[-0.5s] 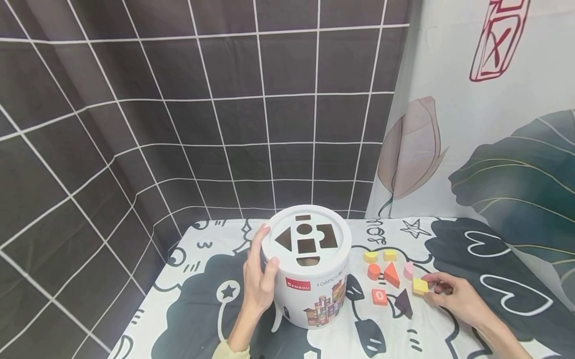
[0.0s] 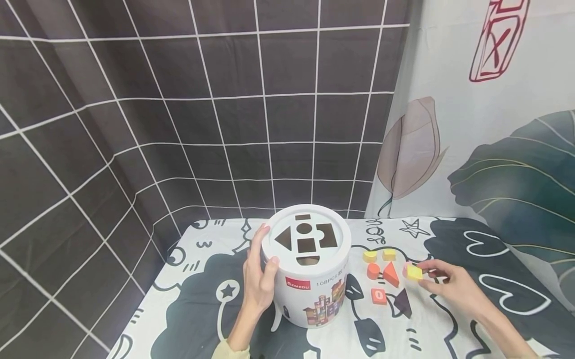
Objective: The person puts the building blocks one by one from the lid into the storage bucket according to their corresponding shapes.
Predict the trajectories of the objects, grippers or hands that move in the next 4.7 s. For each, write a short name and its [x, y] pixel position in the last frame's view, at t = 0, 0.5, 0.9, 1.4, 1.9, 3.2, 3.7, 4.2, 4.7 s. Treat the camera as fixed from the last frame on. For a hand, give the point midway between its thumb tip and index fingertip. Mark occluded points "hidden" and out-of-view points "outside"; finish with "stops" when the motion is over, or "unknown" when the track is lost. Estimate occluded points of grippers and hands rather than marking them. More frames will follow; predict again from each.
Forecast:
yellow cube block: [414, 272] [406, 262] [387, 246] [376, 232] [354, 229] [306, 239] hidden hidden hidden
right hand: [423, 277] [413, 264] [397, 250] [386, 235] [363, 232] [316, 240] [316, 244] [357, 226] [402, 242]

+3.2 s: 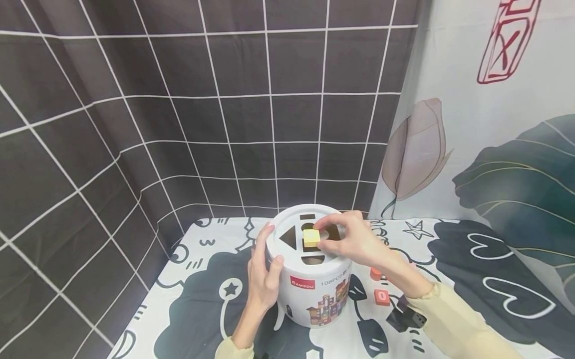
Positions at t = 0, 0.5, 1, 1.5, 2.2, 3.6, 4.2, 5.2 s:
pink semicircle block: [412, 272] [412, 272] [412, 272] [412, 272] [412, 272] [413, 270] [414, 272] [392, 238]
right hand: [321, 240] [321, 244] [362, 227] [407, 243] [424, 265] [422, 272] [424, 271] [400, 236]

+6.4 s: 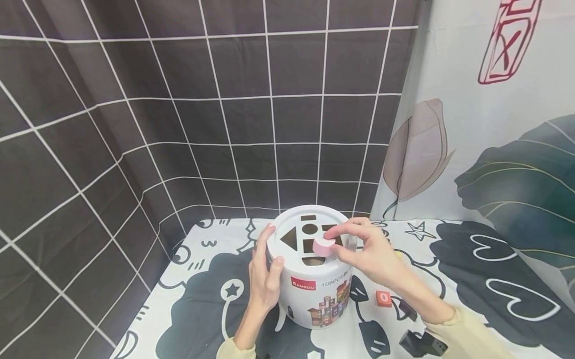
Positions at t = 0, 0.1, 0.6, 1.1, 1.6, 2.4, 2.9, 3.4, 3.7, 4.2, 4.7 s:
pink semicircle block: [323, 246] [321, 249] [314, 256] hidden hidden hidden hidden hidden hidden hidden hidden
right hand: [335, 246] [332, 249] [324, 255] [334, 248] [390, 232] [411, 248] [410, 254] [409, 256] stops

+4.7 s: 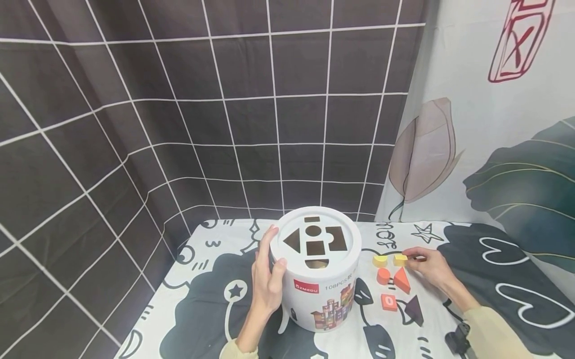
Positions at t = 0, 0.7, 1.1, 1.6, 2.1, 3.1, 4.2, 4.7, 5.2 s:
yellow rectangular block: [400, 259] [396, 246] [389, 234] [370, 210] [346, 202] [315, 210] hidden hidden hidden
right hand: [413, 261] [406, 247] [397, 234] [381, 210] [357, 202] [325, 209] [324, 212] [364, 210] [388, 228]

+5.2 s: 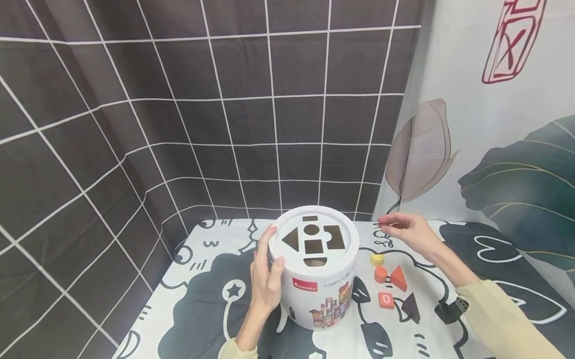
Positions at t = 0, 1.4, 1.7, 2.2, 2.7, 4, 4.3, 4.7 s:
yellow semicircle block: [377, 259] [377, 259] [377, 259] [377, 260] [377, 259] [381, 232] [382, 223] [370, 220]
right hand: [385, 227] [389, 256] [388, 258] [386, 260] [385, 261] [389, 232] [391, 224] [379, 221]

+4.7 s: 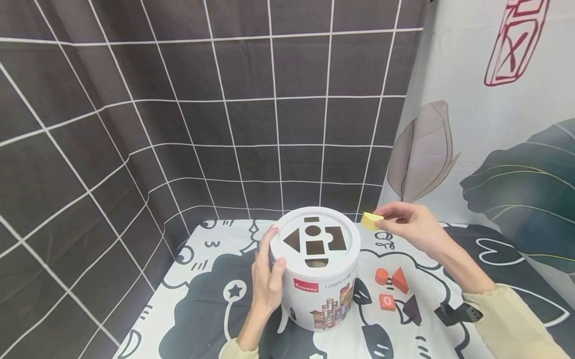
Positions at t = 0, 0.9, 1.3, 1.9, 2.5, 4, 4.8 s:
yellow semicircle block: [371, 221] [327, 245] [319, 252] [315, 258] hidden hidden hidden
right hand: [381, 222] [336, 245] [327, 253] [324, 260] [336, 250] [423, 295] [421, 304]

